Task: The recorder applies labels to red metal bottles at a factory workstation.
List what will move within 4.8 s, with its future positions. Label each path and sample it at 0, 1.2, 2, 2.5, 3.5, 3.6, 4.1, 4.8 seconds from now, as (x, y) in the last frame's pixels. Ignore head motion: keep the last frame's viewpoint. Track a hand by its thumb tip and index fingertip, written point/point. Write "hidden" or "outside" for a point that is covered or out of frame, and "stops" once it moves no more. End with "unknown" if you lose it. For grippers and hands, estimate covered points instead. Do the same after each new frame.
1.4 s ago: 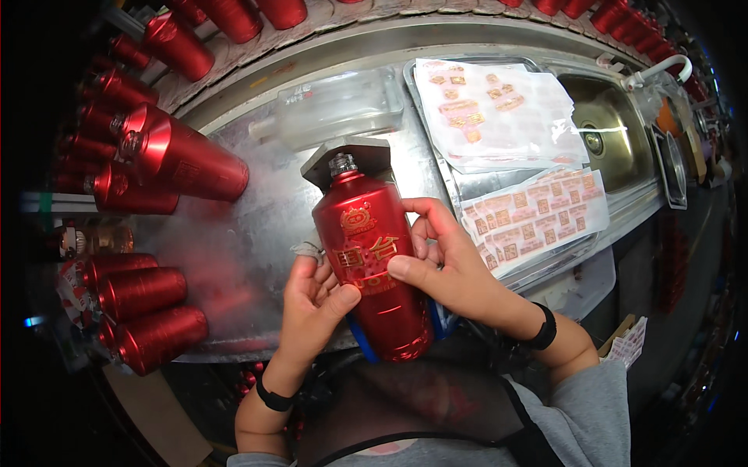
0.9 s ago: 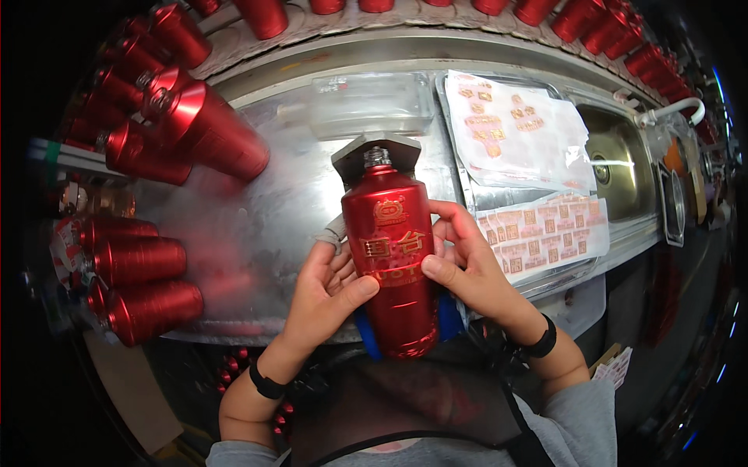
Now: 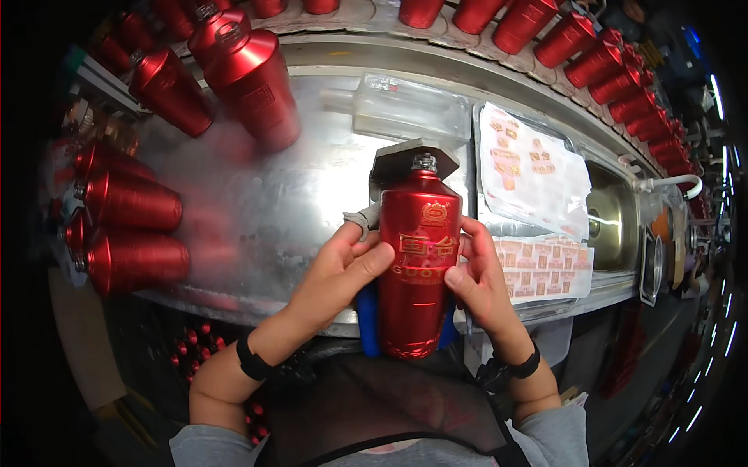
blue squeegee card: hidden (495, 255) (503, 188) (430, 315) (488, 252) (466, 278) (417, 321) (433, 309)
left hand: (395, 251)/(389, 213) (412, 287)/(382, 211) (409, 286)/(383, 216) (386, 270)/(377, 212) (404, 272)/(381, 209) (402, 274)/(380, 209) (371, 250)/(373, 209) (399, 263)/(392, 215)
right hand: (443, 270)/(450, 216) (498, 228)/(486, 210) (483, 192)/(494, 170) (441, 338)/(435, 329) (486, 238)/(497, 233) (463, 270)/(480, 261) (424, 342)/(412, 329) (436, 316)/(442, 311)

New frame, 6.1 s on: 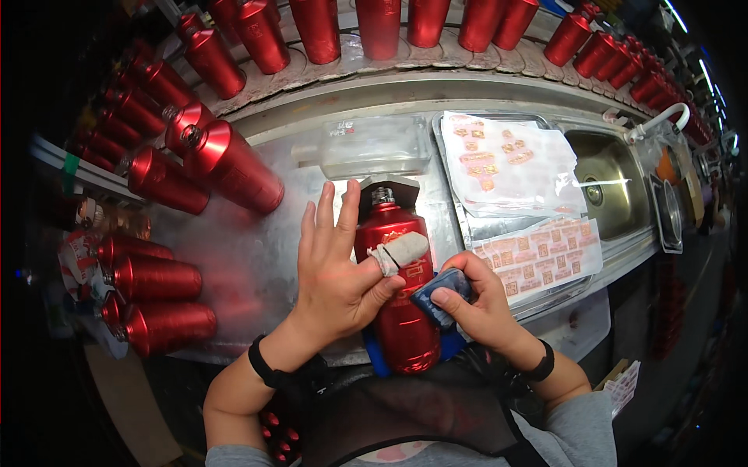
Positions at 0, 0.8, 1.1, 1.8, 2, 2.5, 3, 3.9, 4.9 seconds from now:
blue squeegee card: (442, 295) (469, 304) (465, 250) (404, 318) (434, 307) (595, 262) (572, 288) (458, 377) hidden
small square gold decal: hidden hidden hidden hidden hidden (583, 226) (589, 201) (412, 331) (412, 321)
left hand: (406, 283)/(399, 235) (410, 307)/(406, 276) (385, 293)/(381, 251) (356, 289)/(347, 242) (380, 275)/(372, 237) (364, 276)/(369, 252) (372, 275)/(376, 259) (397, 350)/(359, 268) (404, 338)/(354, 270)
right hand: (433, 293)/(441, 279) (461, 293)/(468, 279) (453, 252)/(467, 244) (417, 335)/(409, 324) (447, 323)/(443, 312) (596, 228)/(605, 227) (587, 208)/(590, 209) (423, 346)/(428, 336) (419, 342)/(445, 315)

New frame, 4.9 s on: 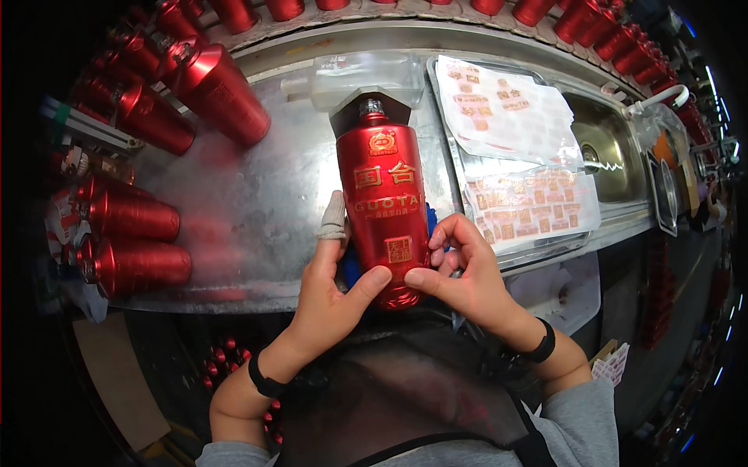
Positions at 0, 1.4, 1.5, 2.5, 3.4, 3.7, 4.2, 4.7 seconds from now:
blue squeegee card: hidden (458, 312) (458, 312) (467, 308) (418, 265) (432, 235) (424, 298) (388, 295)
right hand: (406, 275)/(436, 249) (411, 270)/(437, 249) (411, 270)/(437, 249) (415, 268)/(433, 247) (427, 259)/(425, 233) (433, 240)/(430, 211) (437, 322)/(425, 307) (404, 329)/(391, 318)

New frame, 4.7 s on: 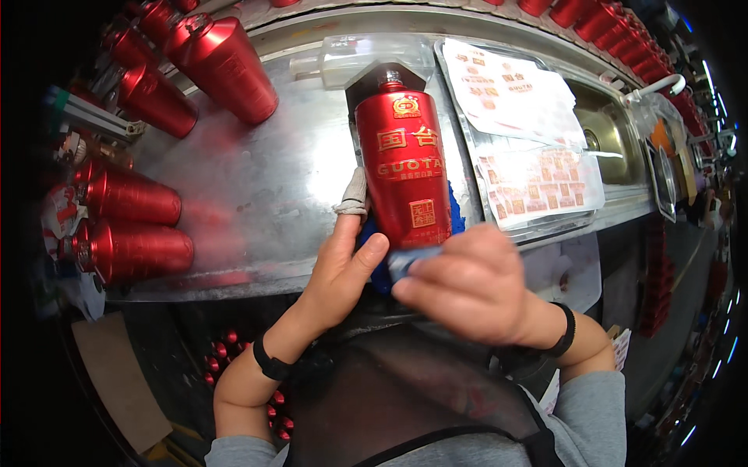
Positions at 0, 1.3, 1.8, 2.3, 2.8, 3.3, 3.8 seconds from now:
red metal bottle: (404, 169) (406, 176) (408, 175) (408, 175) (412, 178) (214, 327) (261, 362)
blue squeegee card: (413, 263) (481, 242) (405, 300) (492, 222) hidden hidden hidden
left hand: (386, 236)/(367, 173) (410, 240)/(409, 207) (359, 281)/(357, 242) (401, 237)/(400, 191) (405, 72)/(418, 87) (163, 284)/(172, 266) (256, 360)/(250, 364)
right hand: (429, 300)/(418, 287) (476, 239)/(490, 226) (430, 320)/(409, 314) (483, 218)/(493, 203) (457, 254)/(464, 198) (394, 301)/(354, 251) (400, 282)/(366, 218)

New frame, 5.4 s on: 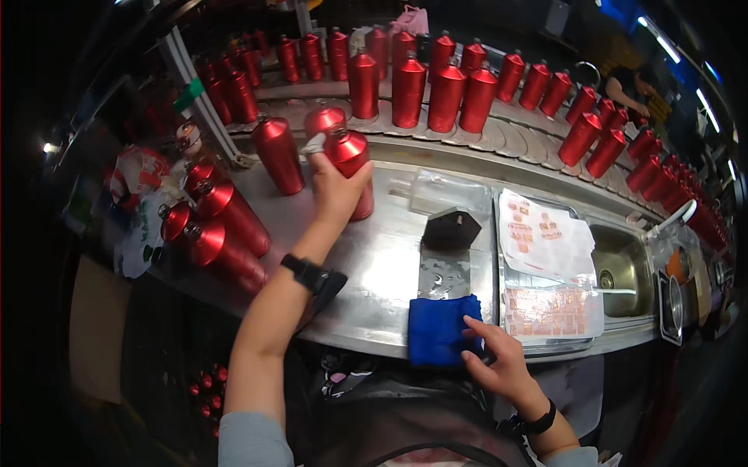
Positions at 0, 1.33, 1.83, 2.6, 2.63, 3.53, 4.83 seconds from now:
red metal bottle: (351, 170) (448, 296) (446, 300) (447, 292) (445, 292) (441, 287) (439, 285)
blue squeegee card: hidden hidden hidden (541, 312) (532, 310) (478, 323) (466, 292)
large gold logo decal: (549, 228) (549, 228) (571, 253) (499, 279) (484, 278) (443, 280) (438, 285)
left hand: (367, 165)/(319, 135) (453, 296)/(425, 251) (451, 314)/(427, 271) (454, 307)/(423, 259) (450, 304)/(420, 259) (440, 280)/(418, 248) (440, 283)/(419, 250)
right hand: (467, 354)/(469, 318) (504, 312)/(509, 273) (576, 265)/(574, 261) (528, 270)/(521, 256) (508, 273)/(499, 255) (459, 280)/(469, 257) (444, 247)/(461, 239)

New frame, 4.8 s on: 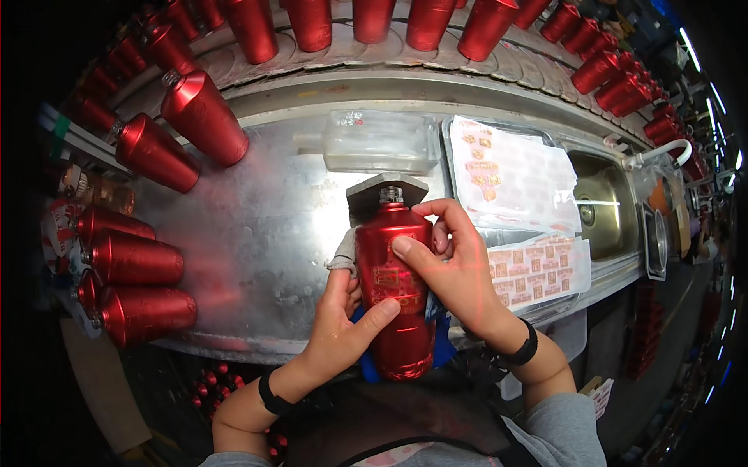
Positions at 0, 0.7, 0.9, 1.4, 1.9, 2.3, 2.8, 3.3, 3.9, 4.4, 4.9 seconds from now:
blue squeegee card: (432, 306) (434, 309) (433, 308) (429, 309) hidden hidden hidden hidden (444, 320) (450, 317) (458, 327)
left hand: (396, 303)/(362, 238) (397, 305)/(364, 241) (395, 306)/(364, 243) (397, 302)/(366, 242) (386, 255)/(361, 209) (384, 238)/(370, 207) (383, 287)/(361, 234) (389, 304)/(361, 241) (388, 268)/(365, 222) (385, 267)/(363, 222) (366, 285)/(355, 244)
right hand: (395, 246)/(420, 219) (400, 257)/(417, 219) (398, 259)/(416, 219) (395, 247)/(418, 218) (399, 248)/(413, 216) (399, 239)/(414, 215) (418, 282)/(425, 238) (415, 296)/(423, 241) (415, 263)/(417, 234) (423, 260)/(420, 237) (428, 283)/(423, 244)

